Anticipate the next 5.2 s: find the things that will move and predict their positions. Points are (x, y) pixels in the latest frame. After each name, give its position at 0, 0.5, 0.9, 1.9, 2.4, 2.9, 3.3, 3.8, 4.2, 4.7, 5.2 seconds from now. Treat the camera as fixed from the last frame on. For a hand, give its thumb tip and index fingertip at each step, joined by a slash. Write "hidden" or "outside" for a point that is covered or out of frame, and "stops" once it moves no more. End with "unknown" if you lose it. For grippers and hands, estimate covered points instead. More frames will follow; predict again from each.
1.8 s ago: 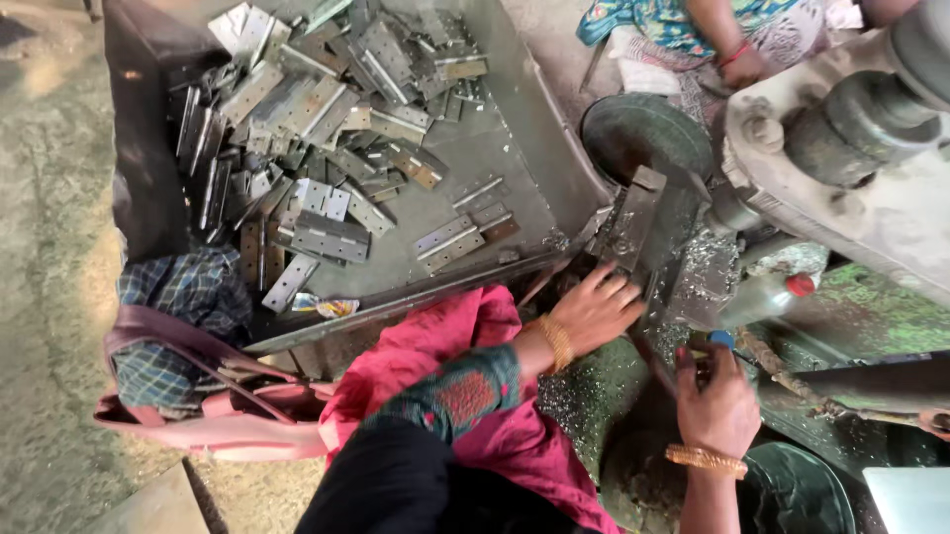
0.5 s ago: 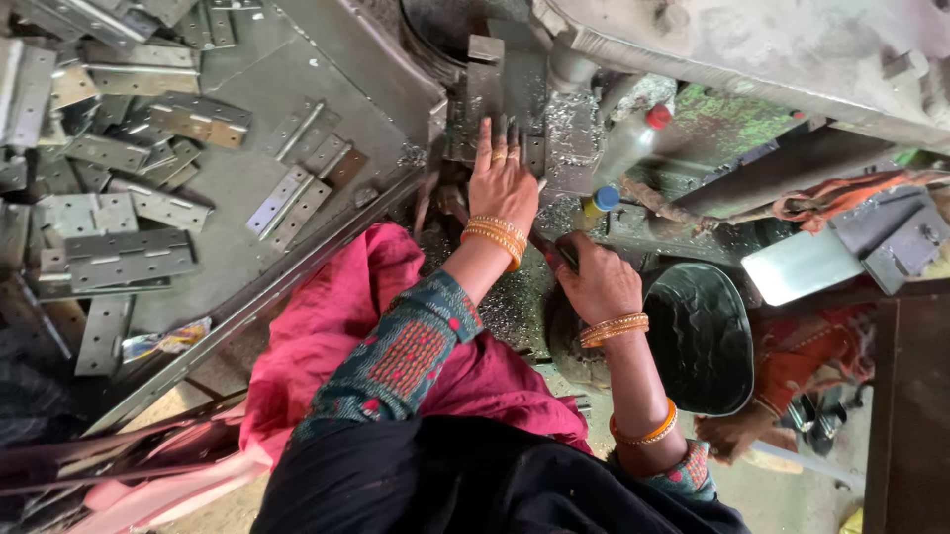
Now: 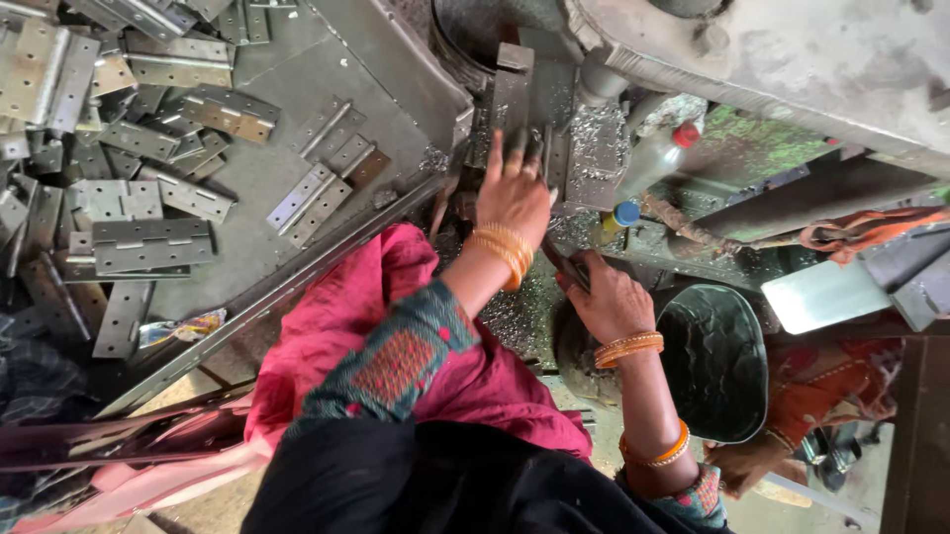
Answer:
metal lever handle: (557, 258) (562, 284) (557, 287) (566, 269) (562, 260) (566, 264) (558, 248) (555, 247) (566, 271) (556, 291) (557, 288)
dark steel hinge: (528, 145) (539, 142) (546, 139) (541, 96) hidden hidden hidden hidden hidden hidden hidden
shiny silver hinge: (309, 205) (309, 205) (309, 205) (309, 205) (309, 205) (309, 205) (316, 189) (355, 147) (443, 139) (543, 130) (541, 134)
left hand: (546, 195)/(536, 168) (544, 186)/(537, 168) (551, 192)/(548, 170) (544, 146)/(544, 105) (544, 136)/(540, 124) (496, 175)/(497, 160) (338, 208)/(312, 180) (385, 159)/(372, 147) (547, 207)/(543, 190) (540, 179)/(533, 167) (542, 182)/(537, 158)
right hand: (564, 281)/(578, 261) (562, 303)/(578, 300) (556, 311)/(574, 300) (571, 306)/(589, 301) (562, 296)/(583, 297) (576, 287)/(600, 276) (578, 267)/(605, 263) (573, 272)/(590, 259) (561, 285)/(584, 269) (554, 311)/(577, 310) (554, 306)/(570, 304)

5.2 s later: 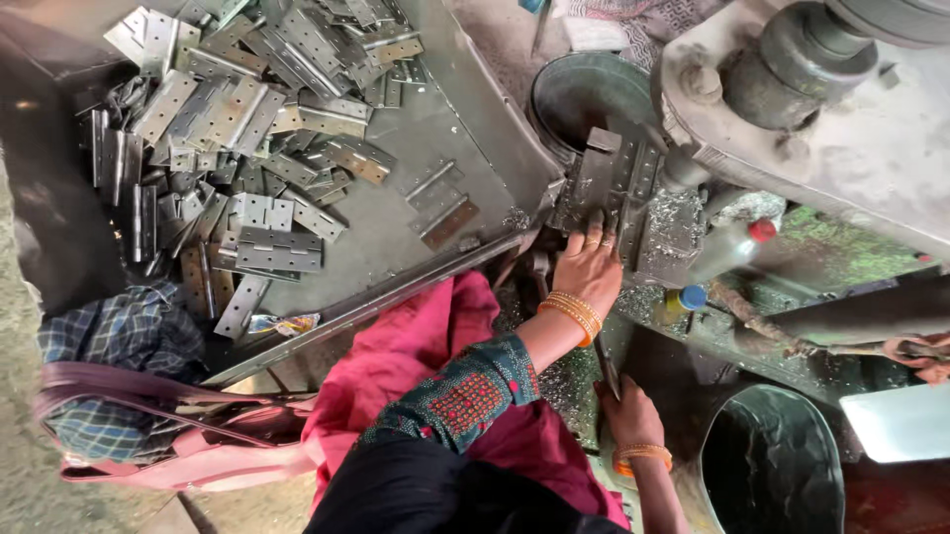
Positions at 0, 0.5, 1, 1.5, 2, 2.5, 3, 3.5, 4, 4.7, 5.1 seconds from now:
metal lever handle: (607, 366) (613, 361) (617, 346) (610, 349) (607, 362) (619, 323) (625, 336) (625, 335) (606, 369) (608, 374) (612, 376)
shiny silver hinge: (619, 220) (622, 205) (623, 192) (625, 179) (626, 173) (594, 247) (615, 227) (618, 224) (615, 224) (622, 199) (631, 181)
left hand: (609, 261)/(608, 239) (618, 250)/(615, 236) (617, 234)/(620, 208) (616, 222)/(623, 199) (616, 214)/(622, 195) (602, 281)/(602, 253) (615, 269)/(617, 253) (614, 254)/(626, 214) (620, 258)/(617, 232) (620, 230)/(624, 204) (627, 219)/(628, 200)
right hand: (602, 384)/(619, 386) (609, 383)/(626, 380) (618, 379)/(633, 372) (619, 381)/(639, 375) (605, 374)/(625, 379) (625, 338)/(652, 339) (618, 352)/(646, 343) (612, 354)/(643, 348) (597, 387)/(622, 392) (607, 386)/(627, 391) (613, 387)/(634, 392)

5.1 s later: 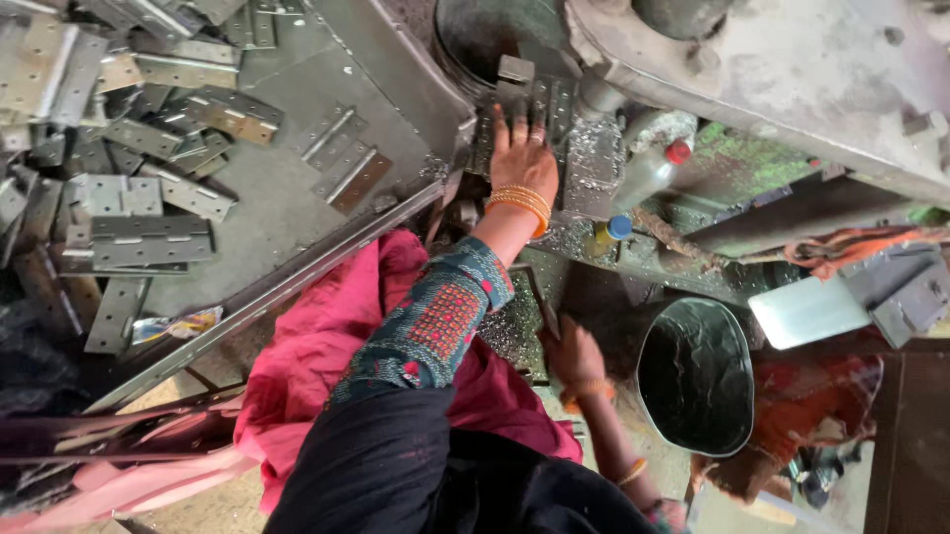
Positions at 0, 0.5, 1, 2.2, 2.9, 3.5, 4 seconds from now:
metal lever handle: (546, 311) (557, 262) (561, 255) (560, 263) (548, 269) (545, 294) (550, 283)
grey steel hinge: (328, 133) (332, 129) (331, 131) (532, 165) (528, 163) (535, 146) (536, 144)
left hand: (543, 153)/(542, 132) (363, 169)/(327, 123) (357, 166)/(311, 120) (534, 213)/(532, 178) (525, 201)/(524, 187) (539, 202)/(529, 180) (534, 191)/(537, 174)
right hand: (549, 322)/(569, 323) (582, 257)/(610, 246) (583, 251)/(601, 238) (572, 255)/(586, 243) (553, 284)/(569, 268) (543, 317)/(565, 318) (552, 308)/(575, 309)

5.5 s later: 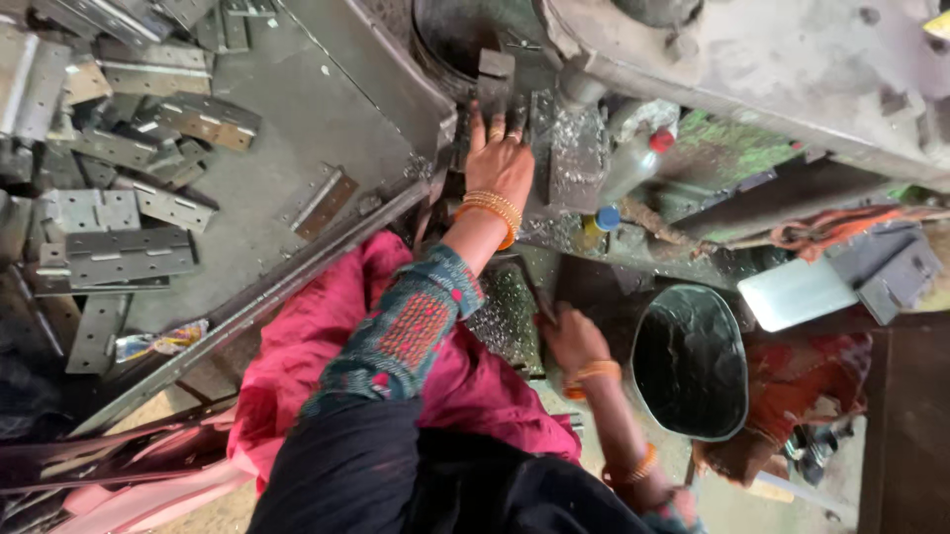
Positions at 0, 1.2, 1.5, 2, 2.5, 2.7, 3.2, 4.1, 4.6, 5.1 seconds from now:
metal lever handle: (539, 297) (546, 262) (550, 266) (540, 273) (548, 272) (539, 297) (536, 295) (536, 297) (539, 259) (541, 261)
grey steel hinge: (522, 116) (516, 148) (519, 148) (515, 156) (523, 139) (523, 137) (520, 118) (516, 115) hidden hidden
rusty brown and grey hinge: (322, 202) (322, 202) (322, 202) (322, 202) (322, 202) (322, 202) (322, 202) (322, 202) (312, 162) (405, 164)
left hand: (519, 145)/(530, 113) (522, 193)/(519, 183) (520, 203)/(515, 188) (534, 192)/(516, 151) (518, 180)/(520, 137) (527, 176)/(518, 149) (526, 160)/(519, 120) (516, 161)/(519, 136) (315, 168)/(308, 162) (391, 170)/(383, 159)
right hand: (543, 317)/(559, 317) (548, 284)/(566, 260) (550, 288)/(565, 259) (538, 300)/(563, 289) (554, 300)/(567, 293) (541, 315)/(559, 302) (536, 314)/(554, 310) (534, 322)/(554, 314) (552, 282)/(570, 265) (542, 279)/(561, 263)

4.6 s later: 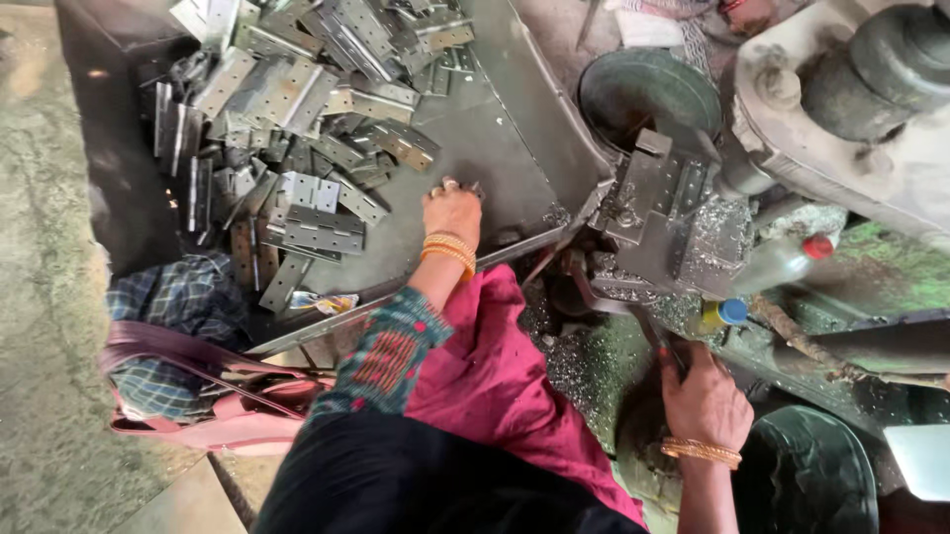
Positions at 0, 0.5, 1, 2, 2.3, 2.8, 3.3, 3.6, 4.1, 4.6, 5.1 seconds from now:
metal lever handle: (655, 334) (656, 336) (650, 353) (639, 374) (651, 349) (641, 377) (641, 377) (661, 340) (672, 351) (659, 345) (642, 368)
rusty brown and grey hinge: (469, 194) (552, 214) (654, 239) (673, 206) (674, 201) (682, 192) (664, 209) (654, 219) (678, 213) (657, 236) (663, 225)
left hand: (468, 199)/(462, 193) (534, 216)/(529, 205) (637, 283)/(636, 272) (657, 258)/(655, 231) (655, 252)/(657, 227) (667, 231)/(674, 208) (663, 221)/(668, 198) (651, 264)/(652, 237) (678, 258)/(671, 256) (661, 281)/(656, 240) (663, 271)/(659, 225)
right hand: (663, 361)/(687, 349) (653, 354)/(677, 344) (640, 372)/(666, 376) (634, 386)/(655, 395) (646, 386)/(665, 389) (638, 392)/(661, 396) (630, 398)/(648, 396) (688, 343)/(715, 333) (695, 337)/(706, 330) (662, 365)/(687, 350) (636, 384)/(656, 394)

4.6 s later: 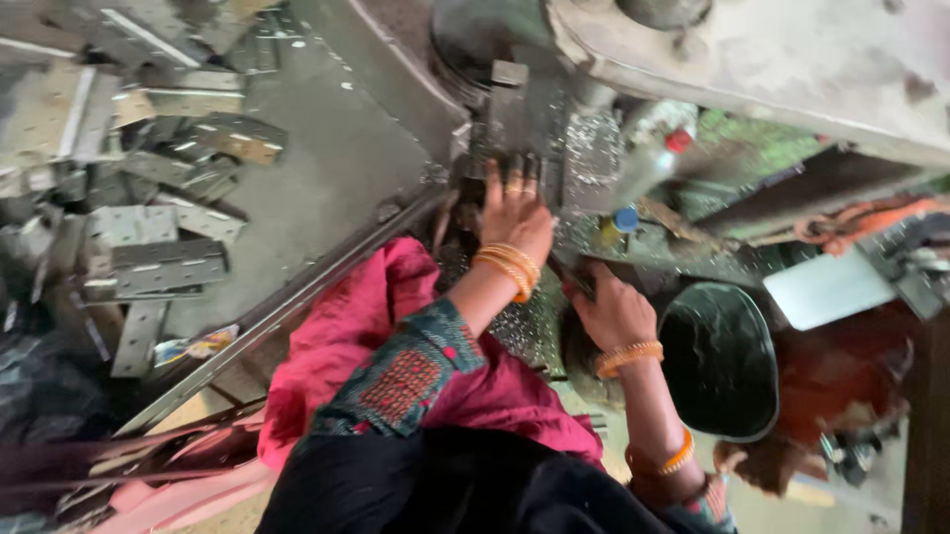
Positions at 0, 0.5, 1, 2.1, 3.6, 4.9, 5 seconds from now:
metal lever handle: (566, 273) (559, 298) (559, 279) (566, 304) (564, 270) (559, 308) (558, 306)
rusty brown and grey hinge: (531, 169) (535, 156) (535, 141) (538, 114) hidden hidden hidden
tan and dark grey hinge: (242, 138) (242, 138) (242, 138) (242, 138) (534, 174) (539, 130) (538, 132)
left hand: (551, 211)/(536, 172) (551, 201)/(535, 156) (532, 191)/(536, 156) (545, 153)/(547, 117) (540, 216)/(527, 196) (542, 170)/(539, 149) (539, 169)/(538, 149)
right hand: (572, 290)/(591, 269) (557, 315)/(578, 317) (555, 313)/(577, 312) (564, 330)/(581, 315) (573, 283)/(586, 260) (555, 328)/(574, 321) (554, 325)/(574, 318)

